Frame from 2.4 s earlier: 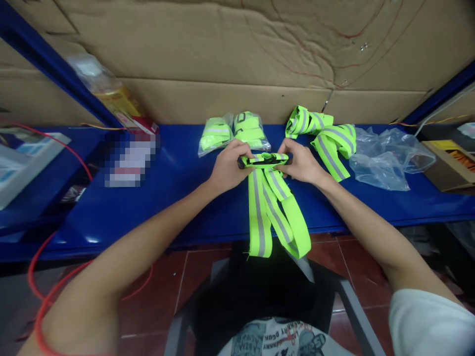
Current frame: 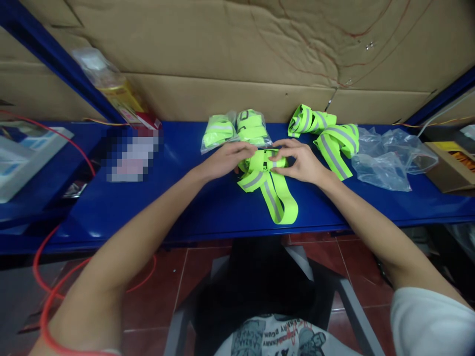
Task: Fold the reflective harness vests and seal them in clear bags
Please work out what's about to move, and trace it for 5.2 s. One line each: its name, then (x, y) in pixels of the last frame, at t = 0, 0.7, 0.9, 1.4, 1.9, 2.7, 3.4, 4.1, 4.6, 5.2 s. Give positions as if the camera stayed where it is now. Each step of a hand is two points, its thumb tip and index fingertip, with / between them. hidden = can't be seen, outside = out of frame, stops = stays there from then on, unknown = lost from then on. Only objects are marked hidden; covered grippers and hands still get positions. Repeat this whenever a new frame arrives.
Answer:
neon yellow reflective harness vest: (264, 174) (265, 169) (266, 167) (272, 160) (270, 162) (268, 161) stops
left hand: (254, 156)/(258, 152) (252, 168)/(260, 151) (251, 163)/(253, 143) (264, 168)/(254, 172) (258, 175)/(247, 164) (263, 165)/(259, 150) (261, 161)/(254, 151) (258, 174)/(255, 161) (257, 174)/(256, 150) (252, 164)/(261, 147)
right hand: (273, 171)/(272, 165) (277, 172)/(267, 154) (274, 172)/(273, 160) (278, 164)/(273, 145) (281, 166)/(275, 152) (272, 167)/(281, 143) (274, 182)/(274, 178) (271, 167)/(275, 157) (269, 173)/(281, 156) (272, 166)/(267, 146)

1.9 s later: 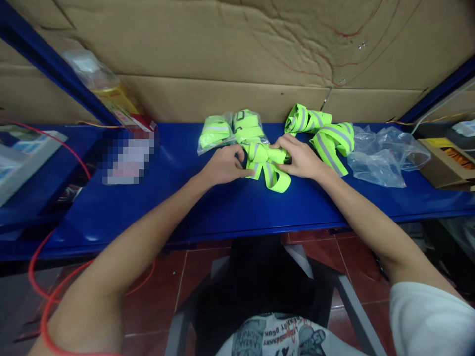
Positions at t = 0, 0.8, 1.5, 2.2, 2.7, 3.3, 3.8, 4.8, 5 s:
left hand: (255, 174)/(244, 164) (260, 164)/(256, 150) (258, 161)/(251, 151) (255, 174)/(252, 161) (254, 174)/(253, 150) (249, 164)/(257, 146) (247, 158)/(261, 148) (259, 162)/(251, 156) (261, 165)/(262, 150)
right hand: (278, 165)/(272, 151) (270, 166)/(278, 142) (272, 181)/(271, 178) (268, 167)/(272, 156) (266, 172)/(278, 155) (269, 165)/(264, 145) (274, 157)/(259, 145) (265, 176)/(256, 145) (268, 176)/(255, 144)

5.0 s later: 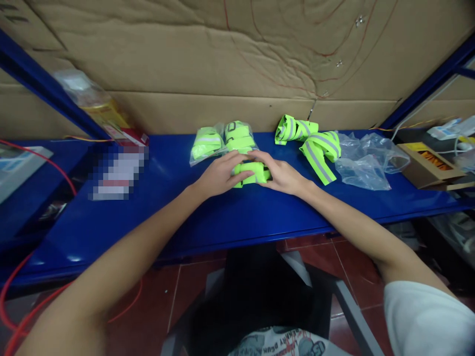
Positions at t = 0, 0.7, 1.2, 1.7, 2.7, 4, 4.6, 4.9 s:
neon yellow reflective harness vest: (250, 173) (250, 173) (248, 169) (247, 169) (242, 179) (250, 179) (249, 173) (247, 168)
clear plastic bag: (352, 146) (355, 155) (356, 86) (284, 142) (273, 145) (258, 139) (261, 139) (263, 139)
left hand: (253, 174)/(253, 159) (256, 169)/(250, 164) (252, 163)/(246, 163) (249, 164)/(243, 161) (248, 170)/(246, 170) (256, 168)/(257, 160) (250, 159)/(249, 153) (245, 156)/(244, 150)
right hand: (260, 184)/(246, 154) (344, 124)/(340, 131) (352, 101)/(360, 79) (286, 136)/(290, 133) (269, 151)/(274, 153) (258, 161)/(257, 164) (262, 161)/(263, 162) (261, 157)/(261, 159)

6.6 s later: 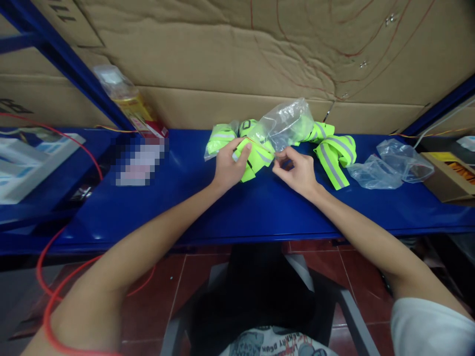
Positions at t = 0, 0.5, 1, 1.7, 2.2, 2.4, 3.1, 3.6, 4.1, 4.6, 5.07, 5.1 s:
neon yellow reflective harness vest: (253, 156) (252, 151) (260, 166) (262, 168) (266, 169) (264, 173) (269, 172) (271, 173) (270, 170) (269, 171) (276, 166) (277, 166)
clear plastic bag: (284, 126) (292, 127) (284, 161) (282, 167) (286, 165) (287, 167) (287, 167) (285, 168) stops
left hand: (252, 142)/(251, 145) (249, 138)/(250, 138) (262, 170)/(267, 162) (266, 174)/(257, 169) (270, 176)/(268, 169) (266, 184)/(270, 167) (268, 182)/(269, 172) (267, 182)/(269, 170) (272, 180)/(275, 169) (268, 179)/(264, 171) (268, 179)/(277, 175) (268, 180)/(276, 175)
right hand: (277, 163)/(274, 161) (270, 157)/(273, 174) (271, 179)/(271, 145) (266, 180)/(267, 158) (263, 179)/(261, 158) (263, 180)/(262, 164) (264, 184)/(265, 166) (263, 191)/(257, 159) (263, 182)/(260, 160) (262, 184)/(259, 160) (265, 178)/(264, 153) (265, 177)/(264, 153)

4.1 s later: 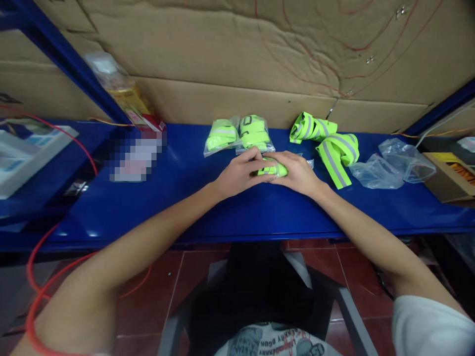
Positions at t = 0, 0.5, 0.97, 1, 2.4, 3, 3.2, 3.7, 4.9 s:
neon yellow reflective harness vest: (272, 168) (270, 169) (278, 164) (278, 164) (267, 182) stops
clear plastic bag: (286, 166) (284, 167) (284, 165) (284, 165) (267, 177) stops
left hand: (273, 178)/(276, 166) (269, 177)/(265, 169) (270, 177)/(278, 173) (270, 178)/(278, 173) (267, 152)/(266, 158) (263, 148)/(260, 150) (260, 149)/(257, 149) (251, 138)/(250, 146) (254, 140)/(252, 144)
right hand: (264, 180)/(261, 158) (263, 182)/(260, 158) (266, 176)/(265, 150) (266, 175)/(265, 150) (276, 149)/(264, 149) (279, 144)/(275, 148) (280, 144)/(279, 150) (283, 142)/(282, 146) (281, 147)/(282, 149)

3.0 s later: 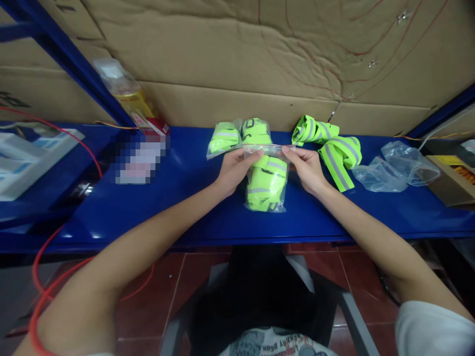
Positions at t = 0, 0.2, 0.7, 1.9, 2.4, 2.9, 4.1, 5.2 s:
neon yellow reflective harness vest: (266, 184) (264, 184) (266, 180) (267, 183) (268, 188) (270, 193) (273, 210) (273, 211)
clear plastic bag: (266, 179) (264, 178) (266, 175) (267, 178) (268, 184) (269, 189) (274, 206) (274, 207)
left hand: (266, 151)/(263, 153) (263, 152)/(259, 152) (254, 141)/(253, 149) (258, 143)/(255, 147) (261, 148)/(259, 152) (265, 152)/(262, 156) (277, 171)/(271, 172) (273, 172)/(267, 172)
right hand: (282, 147)/(278, 151) (283, 147)/(282, 153) (286, 146)/(285, 148) (284, 150)/(284, 152) (279, 155)/(280, 157) (277, 160)/(278, 161) (274, 179)/(275, 176) (273, 180)/(274, 177)

